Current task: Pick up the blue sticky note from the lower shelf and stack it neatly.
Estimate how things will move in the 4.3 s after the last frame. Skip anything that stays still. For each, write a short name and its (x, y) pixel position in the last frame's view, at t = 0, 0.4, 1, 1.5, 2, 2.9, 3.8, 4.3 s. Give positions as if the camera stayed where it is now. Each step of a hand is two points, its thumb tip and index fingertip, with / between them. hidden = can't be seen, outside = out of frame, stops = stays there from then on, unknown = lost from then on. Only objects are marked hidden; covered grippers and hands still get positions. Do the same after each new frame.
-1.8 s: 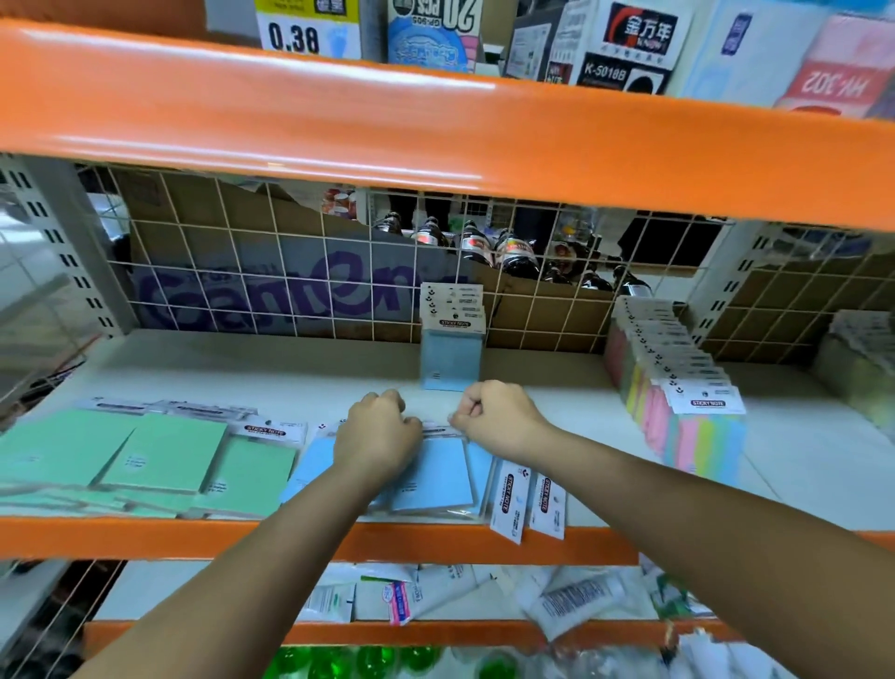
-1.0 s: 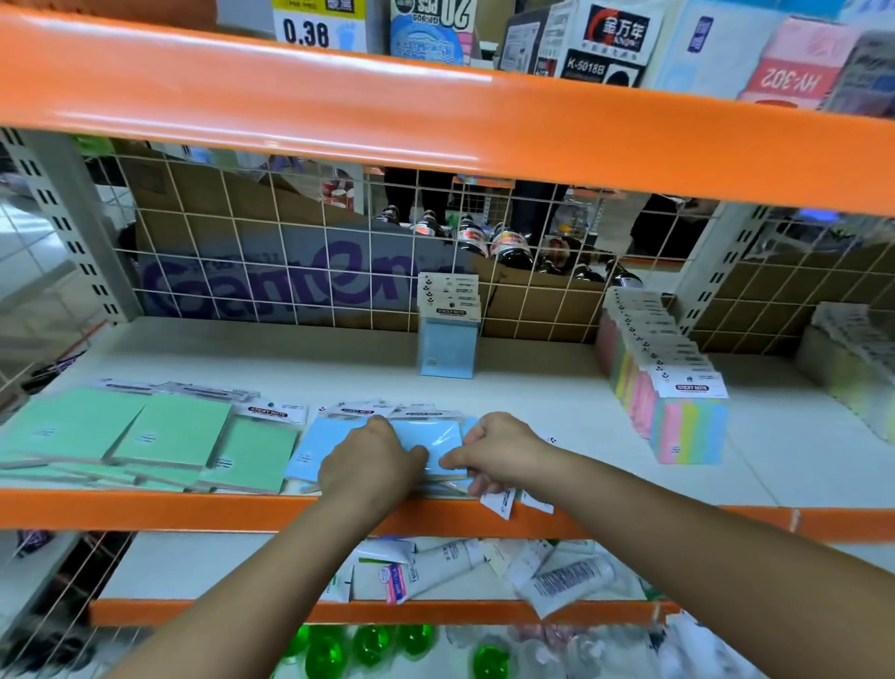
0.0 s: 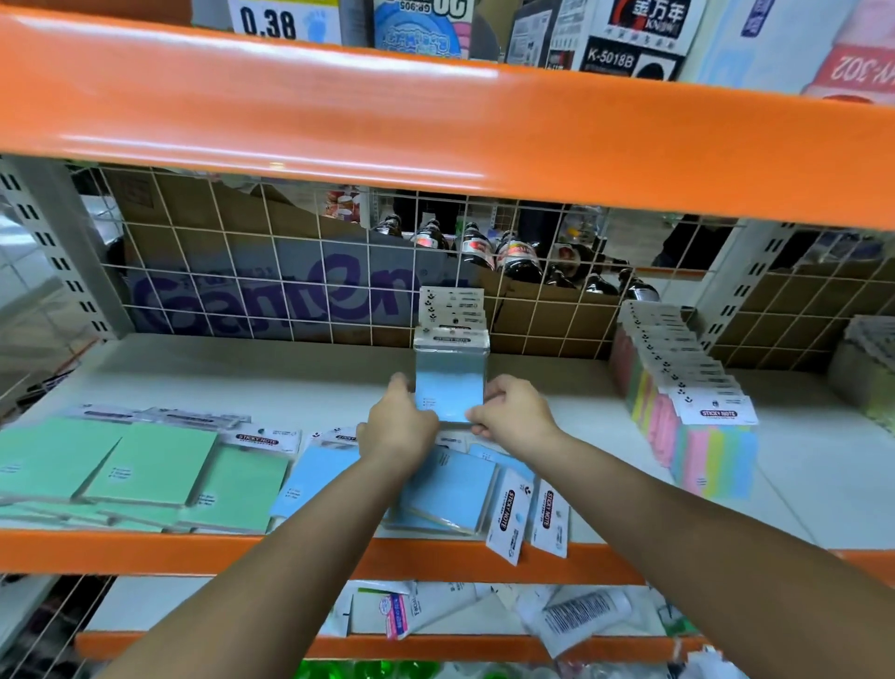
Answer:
blue sticky note pack: (452, 489) (452, 489) (452, 489) (452, 489) (452, 489) (452, 489) (462, 476) (458, 469)
left hand: (419, 411)/(416, 390) (418, 408)/(419, 401) (435, 384)/(417, 379) (432, 380)/(405, 374) (434, 382)/(408, 381) (466, 480)/(434, 433) (481, 465)/(452, 408) (456, 447)/(449, 437)
right hand: (469, 415)/(478, 404) (469, 407)/(473, 394) (469, 389)/(476, 386) (470, 390)/(484, 391) (474, 396)/(484, 395) (463, 447)/(492, 448) (477, 444)/(464, 444) (460, 434)/(469, 407)

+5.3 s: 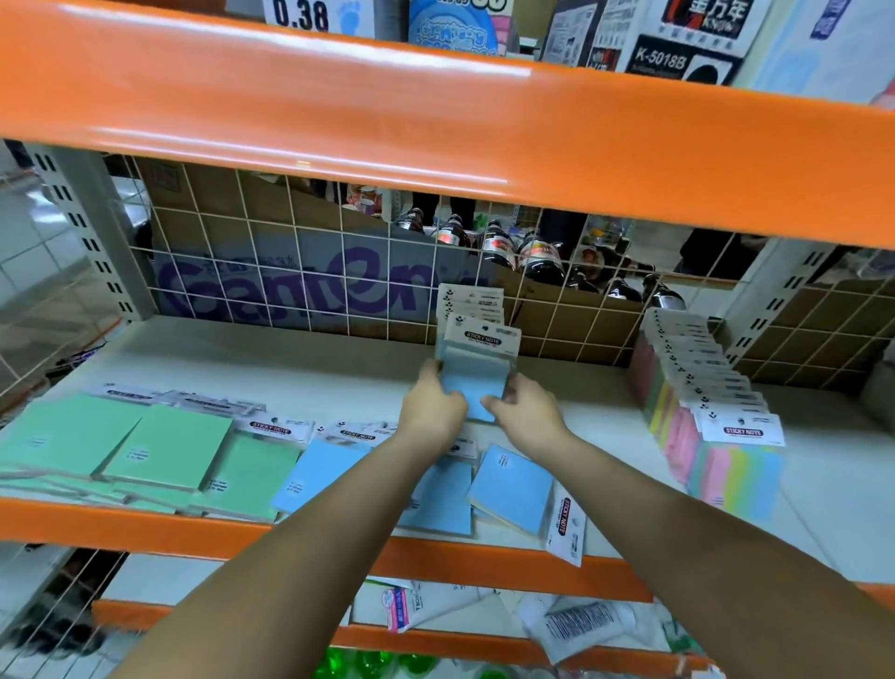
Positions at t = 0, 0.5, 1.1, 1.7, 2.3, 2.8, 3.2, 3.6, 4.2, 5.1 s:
blue sticky note pack: (512, 489) (512, 489) (512, 489) (512, 489) (512, 489) (521, 497) (498, 440) (471, 408) (471, 384) (466, 375)
left hand: (450, 391)/(447, 365) (436, 401)/(433, 380) (441, 389)/(428, 374) (446, 401)/(424, 387) (513, 487)/(492, 417) (509, 522)/(521, 446) (515, 476)/(468, 422) (501, 430)/(439, 409) (447, 396)/(437, 373) (420, 398)/(425, 391)
right hand: (482, 394)/(487, 387) (479, 397)/(489, 386) (474, 393)/(491, 393) (488, 405)/(498, 401) (521, 449)/(527, 450) (528, 471)/(527, 468) (537, 414)/(533, 418) (485, 419)/(500, 431) (488, 388)/(490, 382) (490, 404)/(497, 405)

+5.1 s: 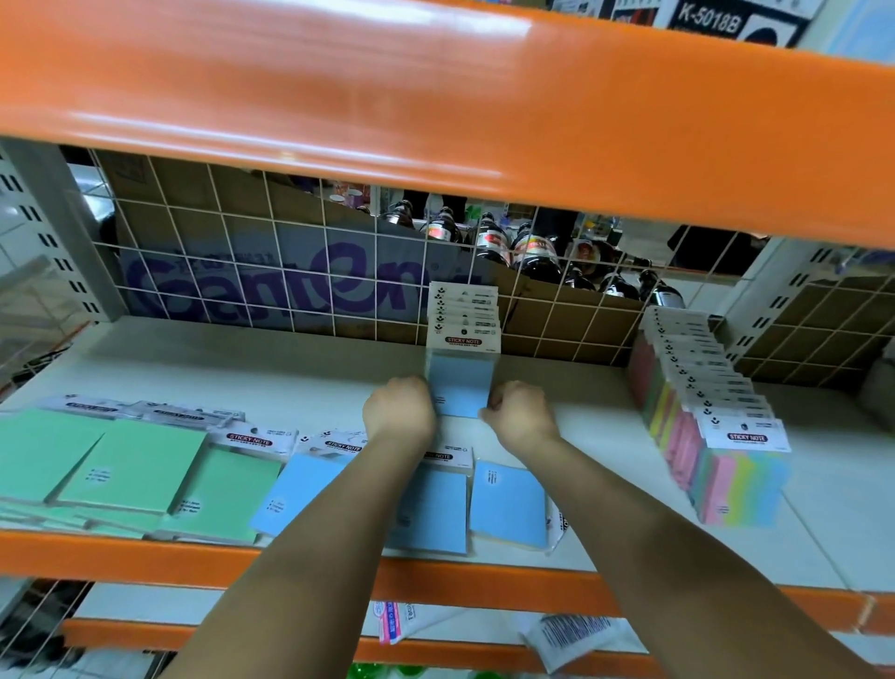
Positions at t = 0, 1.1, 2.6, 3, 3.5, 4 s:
blue sticky note pack: (508, 504) (509, 501) (477, 416) (467, 388) (459, 389) (459, 390)
left hand: (410, 403)/(416, 396) (426, 414)/(420, 407) (457, 431)/(446, 421) (441, 393)/(436, 388) (423, 403)/(418, 394) (417, 402)/(413, 411)
right hand: (485, 408)/(492, 409) (499, 540)/(497, 457) (492, 436)/(512, 424) (481, 406)/(488, 401) (478, 404)/(494, 397) (475, 410)/(490, 413)

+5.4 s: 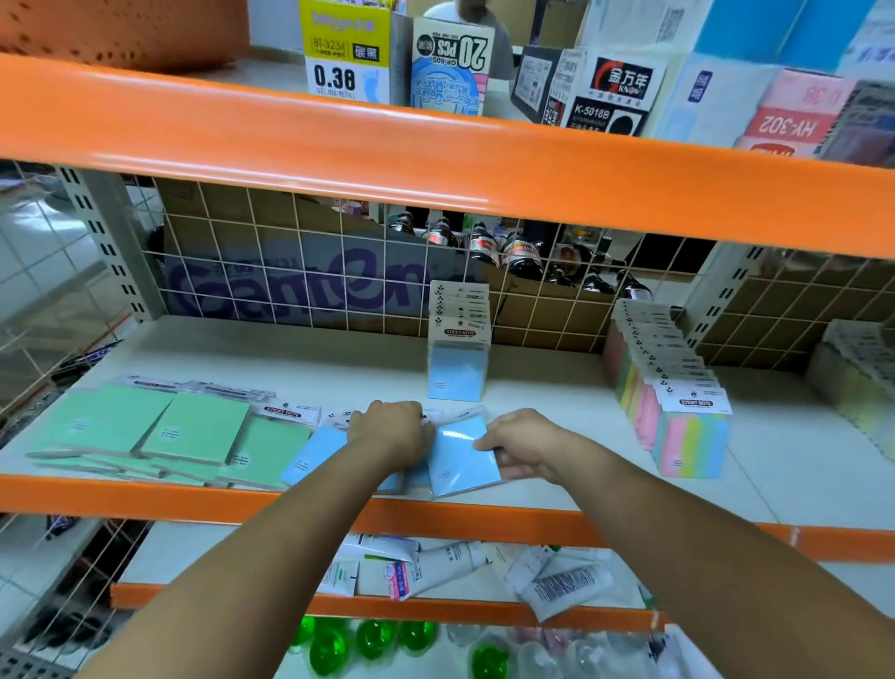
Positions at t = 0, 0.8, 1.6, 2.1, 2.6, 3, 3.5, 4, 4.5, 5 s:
blue sticky note pack: (461, 455) (465, 365) (458, 374) (458, 373) (458, 373) (458, 373) (458, 373) hidden hidden hidden
blue sticky note pack: hidden (425, 456) (425, 456) (425, 456) (425, 456) (420, 456) (470, 439) (458, 389) (459, 381) (460, 382)
left hand: (427, 417)/(416, 420) (436, 395)/(437, 356) (422, 401)/(423, 401) (405, 385)/(404, 391) (412, 434)/(405, 412) (411, 429)/(407, 412) (414, 421)/(406, 411) (429, 402)/(429, 392) (439, 391)/(425, 385) (442, 392)/(426, 401)
right hand: (476, 447)/(476, 439) (483, 376)/(482, 355) (477, 400)/(479, 403) (491, 400)/(494, 394) (437, 448)/(446, 451) (432, 456)/(439, 455) (496, 433)/(500, 429) (490, 399)/(485, 394) (491, 388)/(492, 382) (479, 403)/(482, 398)

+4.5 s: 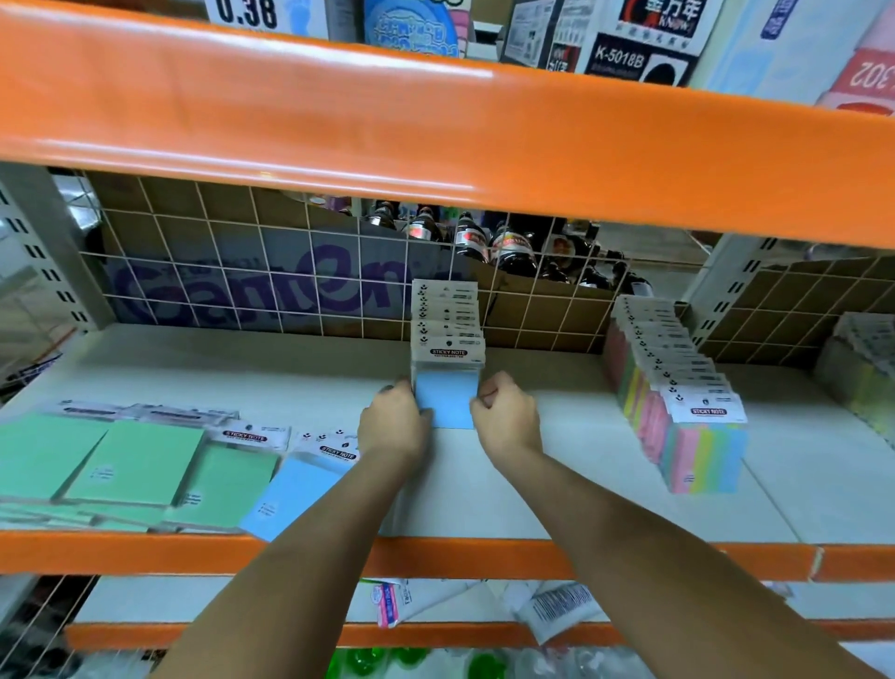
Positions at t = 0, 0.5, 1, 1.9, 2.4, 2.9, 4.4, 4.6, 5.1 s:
blue sticky note pack: (289, 497) (289, 497) (289, 497) (317, 517) (433, 435) (451, 414) (445, 403) stops
left hand: (424, 405)/(408, 398) (427, 406)/(410, 416) (372, 398)/(365, 416) (313, 448)/(299, 441) (425, 418)/(394, 402) (419, 431)/(413, 396) (350, 419)/(351, 416) (314, 435)/(313, 428) (330, 454)/(300, 441)
right hand: (482, 400)/(483, 392) (469, 417)/(473, 410) (476, 424)/(477, 414) (332, 494)/(361, 495) (448, 431)/(465, 415) (470, 419)/(483, 397) (464, 445)/(457, 446) (415, 468)/(420, 478) (366, 490)/(391, 495)

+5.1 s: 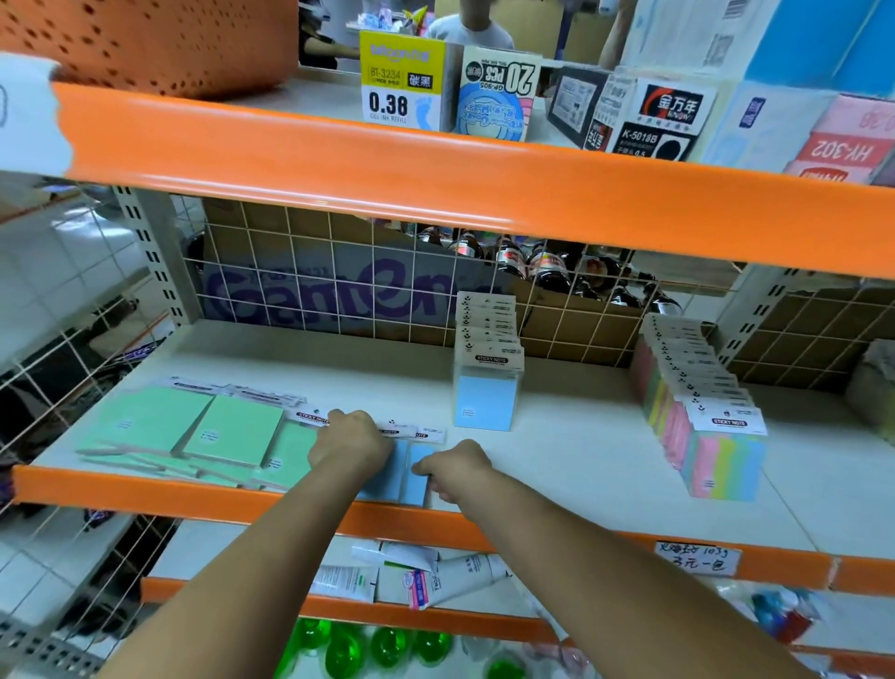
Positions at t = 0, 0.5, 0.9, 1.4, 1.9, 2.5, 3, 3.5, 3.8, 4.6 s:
blue sticky note pack: (414, 473) (447, 473) (491, 441) (490, 411) (491, 404) (491, 405) (491, 405) (491, 405) (491, 405) hidden
blue sticky note pack: (383, 473) (383, 473) (383, 473) (383, 473) (383, 473) (383, 473) (400, 472) (404, 470) (457, 456) (505, 411)
left hand: (384, 437)/(357, 426) (383, 437)/(366, 420) (456, 430)/(452, 440) (466, 413)/(454, 394) (469, 416)/(454, 391) (448, 409)/(427, 387) (401, 463)/(363, 450) (409, 474)/(368, 452) (452, 459)/(413, 430) (473, 425)/(457, 402)
right hand: (413, 470)/(435, 475) (461, 466)/(469, 468) (505, 438)/(513, 437) (511, 415)/(520, 418) (510, 417)/(519, 399) (495, 426)/(513, 420) (404, 476)/(434, 459) (409, 483)/(436, 454) (453, 465)/(483, 438) (507, 431)/(526, 410)

